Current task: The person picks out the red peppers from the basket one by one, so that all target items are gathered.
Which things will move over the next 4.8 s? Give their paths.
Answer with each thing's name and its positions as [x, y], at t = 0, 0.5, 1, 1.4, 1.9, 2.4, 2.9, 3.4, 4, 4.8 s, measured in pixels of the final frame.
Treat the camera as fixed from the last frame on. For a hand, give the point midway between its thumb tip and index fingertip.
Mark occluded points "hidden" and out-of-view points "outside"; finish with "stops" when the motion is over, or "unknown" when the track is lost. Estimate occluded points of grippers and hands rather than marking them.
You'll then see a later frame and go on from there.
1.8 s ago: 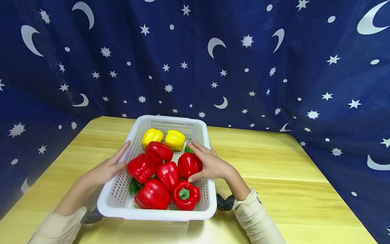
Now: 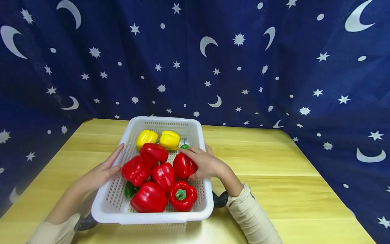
red bell pepper: [185, 165] [187, 156] [203, 140] [215, 134] [217, 140] [216, 145] stops
right hand: [187, 165] [190, 156] [207, 140] [217, 134] [219, 141] [218, 145] [218, 146] [218, 145] [219, 145] [222, 145]

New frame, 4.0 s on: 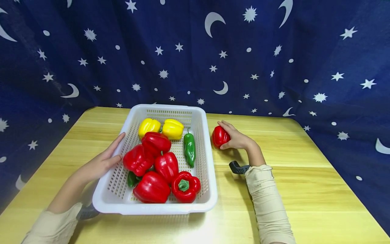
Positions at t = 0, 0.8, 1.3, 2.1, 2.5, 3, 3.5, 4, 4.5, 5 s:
red bell pepper: [138, 160] [138, 160] [138, 160] [138, 160] [138, 160] [138, 160] [138, 160] [136, 159] [146, 150] [154, 143]
right hand: [225, 136] [228, 135] [226, 128] [189, 105] [172, 114] [155, 133] [138, 153] [136, 159] [145, 150] [159, 143]

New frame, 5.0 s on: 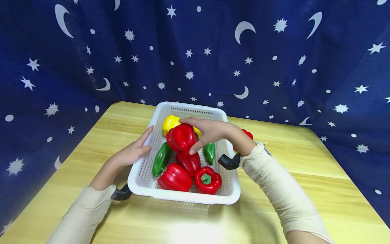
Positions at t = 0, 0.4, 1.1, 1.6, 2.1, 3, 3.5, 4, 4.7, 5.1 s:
red bell pepper: [182, 138] [198, 136] [229, 126] [246, 127] [256, 128] [272, 131] [270, 136] [268, 140] stops
right hand: [188, 138] [203, 135] [237, 125] [253, 126] [264, 129] [280, 132] [277, 137] [275, 140] [276, 143] [276, 144]

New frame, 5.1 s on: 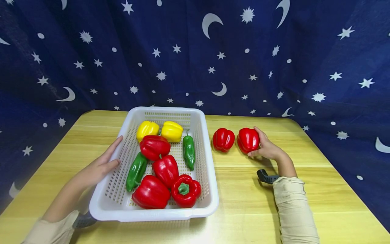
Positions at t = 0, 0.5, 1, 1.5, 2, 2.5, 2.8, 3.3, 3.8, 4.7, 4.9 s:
right hand: [257, 140] [257, 140] [258, 138] [256, 136] [248, 129] [221, 112] [194, 108] [163, 115] [156, 131] [146, 144] [146, 146]

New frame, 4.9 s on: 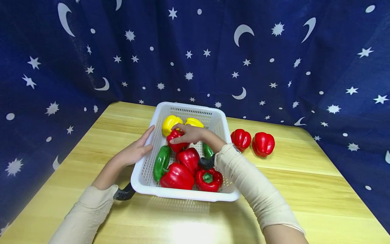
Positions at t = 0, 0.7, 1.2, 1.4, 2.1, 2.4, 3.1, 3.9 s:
red bell pepper: [178, 140] [175, 140] [178, 137] [183, 135] [212, 126] [225, 125] [256, 122] [285, 127]
right hand: [175, 138] [174, 138] [180, 136] [186, 134] [218, 124] [232, 124] [266, 121] [296, 127]

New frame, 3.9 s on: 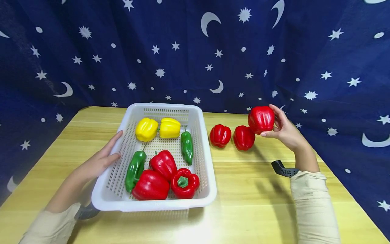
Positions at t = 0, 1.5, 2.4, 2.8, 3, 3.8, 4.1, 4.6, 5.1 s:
red bell pepper: [261, 120] [271, 131] [268, 140] stops
right hand: [271, 119] [280, 131] [277, 140] [278, 140] [278, 140] [279, 139] [276, 137] [270, 131] [245, 127]

